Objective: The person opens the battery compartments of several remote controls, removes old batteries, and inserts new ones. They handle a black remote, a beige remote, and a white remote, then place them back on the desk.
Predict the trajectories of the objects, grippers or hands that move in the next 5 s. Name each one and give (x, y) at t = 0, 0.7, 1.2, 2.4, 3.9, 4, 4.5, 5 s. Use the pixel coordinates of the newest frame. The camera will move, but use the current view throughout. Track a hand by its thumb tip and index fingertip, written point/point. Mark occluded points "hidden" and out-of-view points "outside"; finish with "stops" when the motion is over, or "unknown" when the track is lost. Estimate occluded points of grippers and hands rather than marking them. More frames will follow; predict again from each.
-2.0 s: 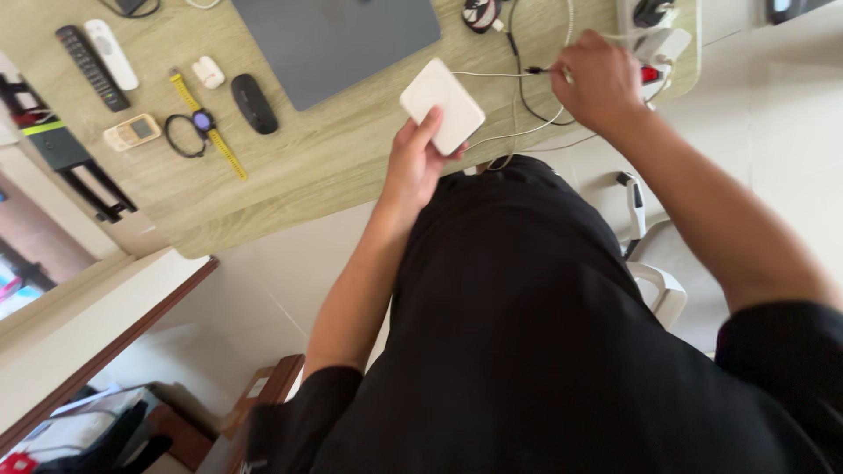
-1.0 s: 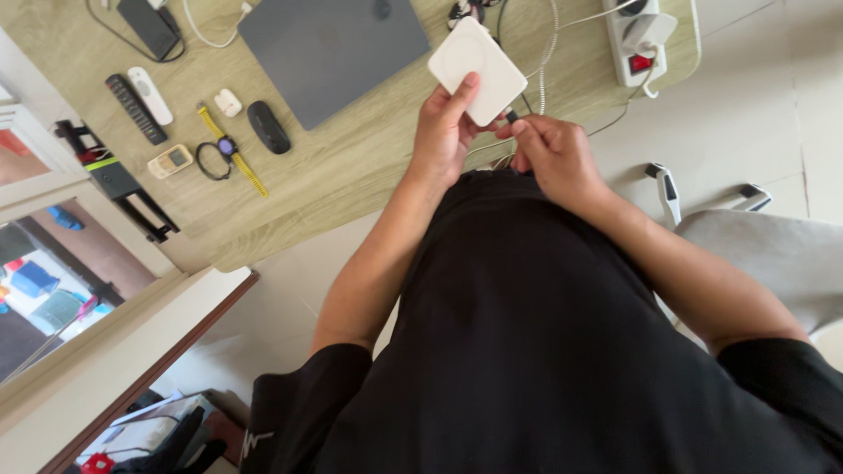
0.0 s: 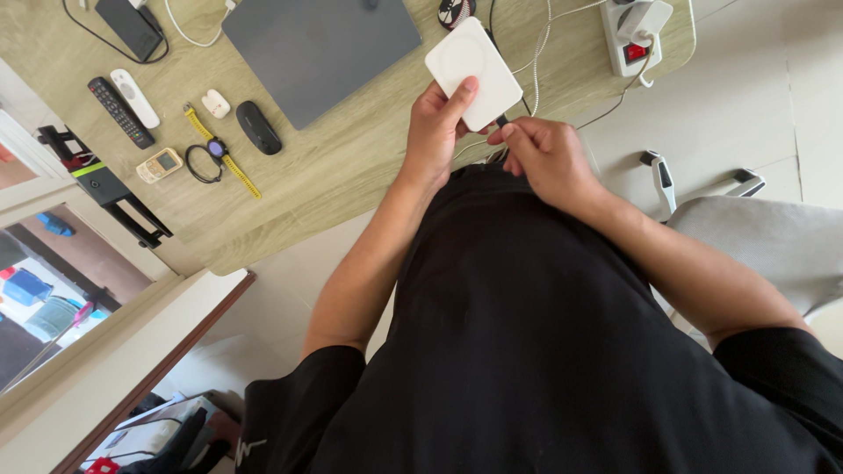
white square power bank: (473, 74) (530, 87) (600, 71) (538, 31) stops
long black charging cable: (516, 111) (501, 21) (545, 70) (507, 43) (554, 97) stops
left hand: (468, 80)/(479, 81) (527, 120)/(524, 98) (526, 144)/(530, 93) (511, 144)/(510, 99) (487, 142)/(482, 123) stops
right hand: (507, 127)/(493, 142) (549, 109)/(544, 104) (605, 88)/(606, 88) (550, 64)/(569, 31) unknown

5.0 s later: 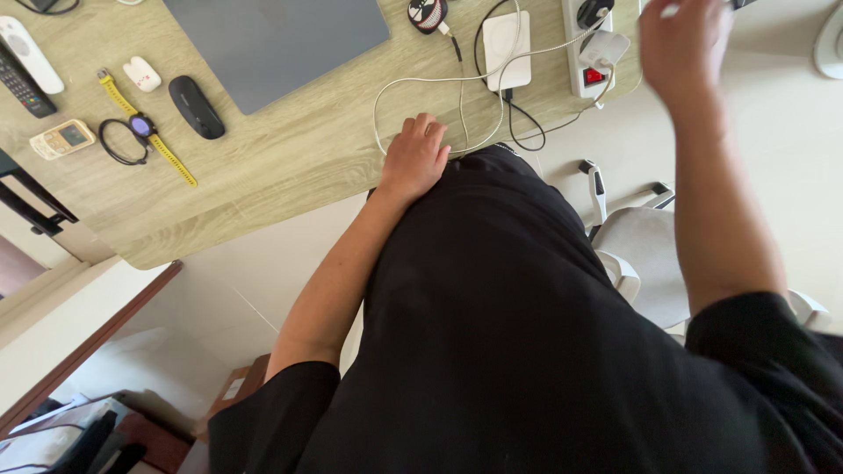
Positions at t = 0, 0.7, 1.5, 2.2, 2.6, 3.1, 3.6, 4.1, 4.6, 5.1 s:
beige remote control: (62, 140) (62, 140) (62, 140) (62, 140) (39, 117) (55, 150) outside (7, 249) (16, 247) (56, 175)
short coiled black cable: (124, 141) (124, 141) (124, 141) (124, 141) (121, 120) (98, 145) stops
left hand: (448, 150)/(443, 131) (446, 153)/(442, 136) (305, 192)/(298, 181) (111, 177)/(100, 158) (66, 145)/(35, 118) (59, 155)/(74, 142) outside/(21, 233) (23, 235)/(57, 211) (48, 230)/(77, 209) (97, 181)/(58, 170)
right hand: (654, 3)/outside (648, 12)/(644, 2) (321, 176)/(330, 174) (145, 169)/(105, 147) (158, 149)/(129, 132) (91, 198)/(91, 183) (10, 264)/outside (35, 281)/outside (39, 281)/outside (53, 263)/(27, 241)

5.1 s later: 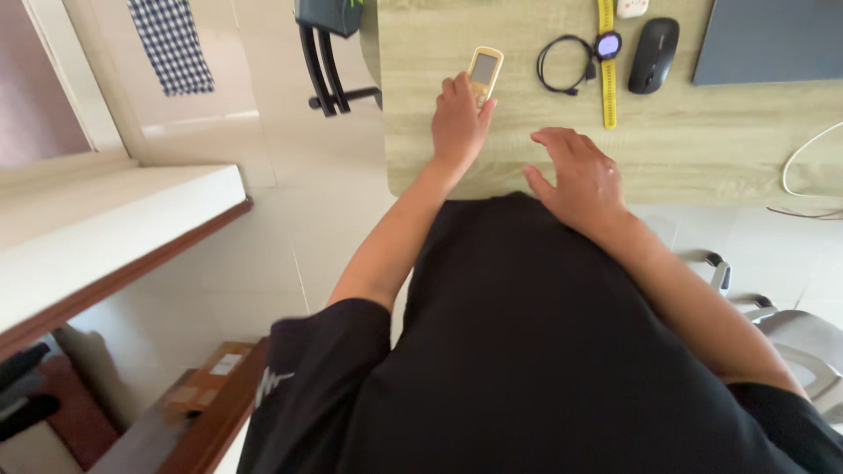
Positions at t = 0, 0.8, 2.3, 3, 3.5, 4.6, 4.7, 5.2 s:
beige remote control: (481, 79) (516, 55) stops
black remote control: hidden outside (691, 141) (677, 203) (615, 161) (595, 87) (602, 101) (602, 111)
black battery cover: hidden hidden (709, 149) (737, 133) (759, 122) stops
left hand: (495, 103)/(466, 75) outside (647, 154)/(663, 144) (645, 186)/(651, 202) (621, 172)/(607, 137) (598, 124)/(589, 88) (603, 134)/(595, 96) (599, 139)/(598, 97)
right hand: (529, 169)/(536, 136) (574, 171)/(587, 148) (732, 144)/(738, 131) (679, 222)/(675, 200) (614, 137)/(604, 132) (610, 87)/(606, 79) (615, 94)/(608, 87) (621, 99)/(611, 96)

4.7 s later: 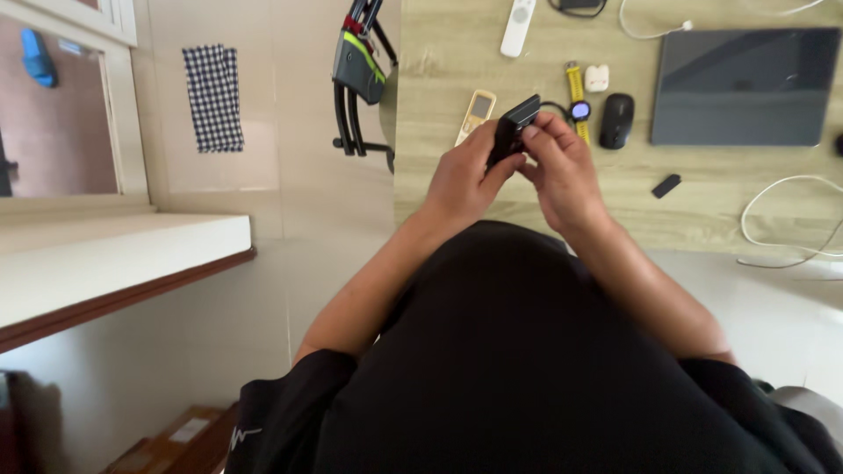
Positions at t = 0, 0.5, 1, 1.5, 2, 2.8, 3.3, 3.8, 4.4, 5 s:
black remote control: (511, 132) (510, 138) (515, 148) (509, 148) (455, 177) (472, 167) (486, 189) (499, 195) (494, 199) (493, 178)
small black and silver battery: hidden hidden hidden hidden (452, 166) (475, 164) hidden hidden hidden hidden
left hand: (517, 160)/(508, 130) (514, 164)/(509, 130) (515, 174)/(515, 130) (504, 172)/(495, 136) (463, 176)/(454, 172) (475, 188)/(482, 163) (479, 211)/(492, 190) (485, 216)/(495, 200) (489, 217)/(494, 204) (492, 204)/(499, 190)
right hand: (530, 133)/(524, 128) (531, 135)/(524, 133) (534, 144)/(515, 136) (531, 141)/(521, 145) (536, 127)/(532, 119) (509, 158)/(517, 128) (493, 191)/(496, 168) (509, 198)/(511, 179) (499, 199)/(508, 182) (508, 183)/(505, 172)

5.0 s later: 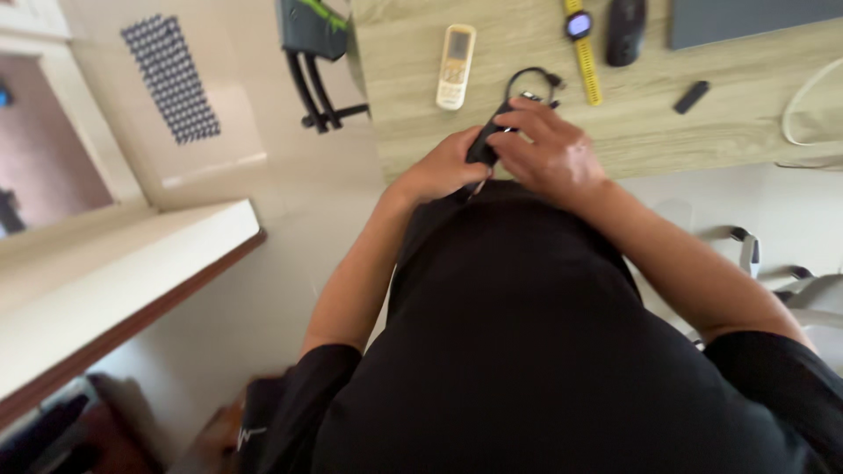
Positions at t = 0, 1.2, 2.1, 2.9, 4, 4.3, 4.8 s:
black remote control: (486, 145) (458, 144) (505, 132) (496, 147) (491, 140) (493, 140) (507, 140)
black battery cover: (692, 96) (694, 82) (542, 121) (524, 153) (502, 126) (500, 126) hidden
left hand: (489, 172)/(496, 154) (460, 162)/(467, 133) (500, 159)/(507, 125) (499, 158)/(504, 145) (481, 150)/(490, 137) (481, 147)/(491, 137) (506, 158)/(501, 153)
right hand: (504, 150)/(498, 139) (686, 89)/(719, 81) (556, 127)/(559, 118) (536, 152)/(525, 142) (499, 153)/(509, 130) (502, 154)/(504, 128) (502, 160)/(523, 103)

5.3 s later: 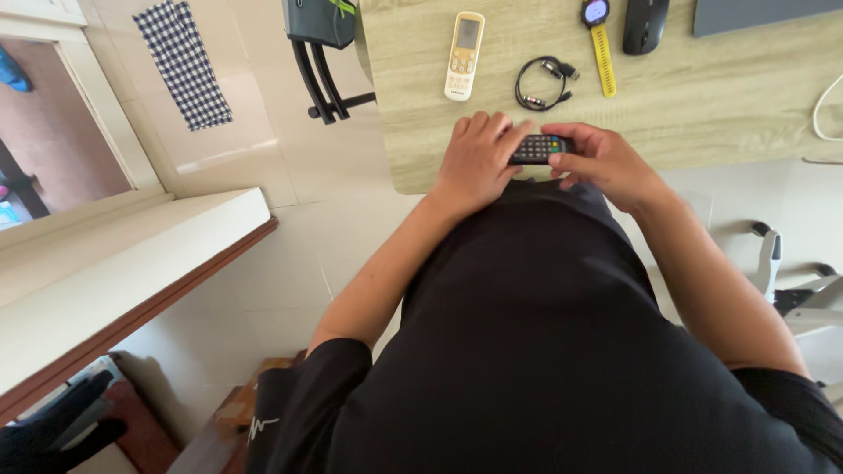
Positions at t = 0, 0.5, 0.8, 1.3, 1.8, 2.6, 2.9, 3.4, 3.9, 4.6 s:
beige remote control: (464, 55) (465, 57) (452, 121) (426, 115) (450, 131) (452, 142) (455, 145) (458, 140) (442, 130) (483, 135)
black remote control: (529, 149) (574, 75) (486, 35) hidden hidden hidden hidden hidden hidden (411, 55)
beige battery cover: hidden hidden hidden hidden (429, 176) (441, 172) (562, 118) (577, 119) stops
small black and silver battery: (535, 100) (535, 100) (535, 100) (535, 100) (535, 100) (535, 100) (535, 100) (535, 100) (517, 119) (477, 161)
left hand: (516, 171)/(531, 120) (476, 95)/(445, 49) (463, 137)/(449, 112) (415, 134)/(433, 106) (439, 135)/(460, 119) (433, 137)/(466, 147) (442, 143)/(465, 144) (451, 144)/(466, 138) (417, 139)/(446, 120) (467, 148)/(490, 128)
right hand: (554, 158)/(544, 132) (612, 88)/(610, 66) (515, 34)/(524, 19) (501, 25)/(508, 27) (456, 175)/(452, 154) (473, 159)/(460, 159) (593, 112)/(598, 98) (571, 112)/(572, 103) (523, 84)/(518, 74) (470, 185)/(485, 158)

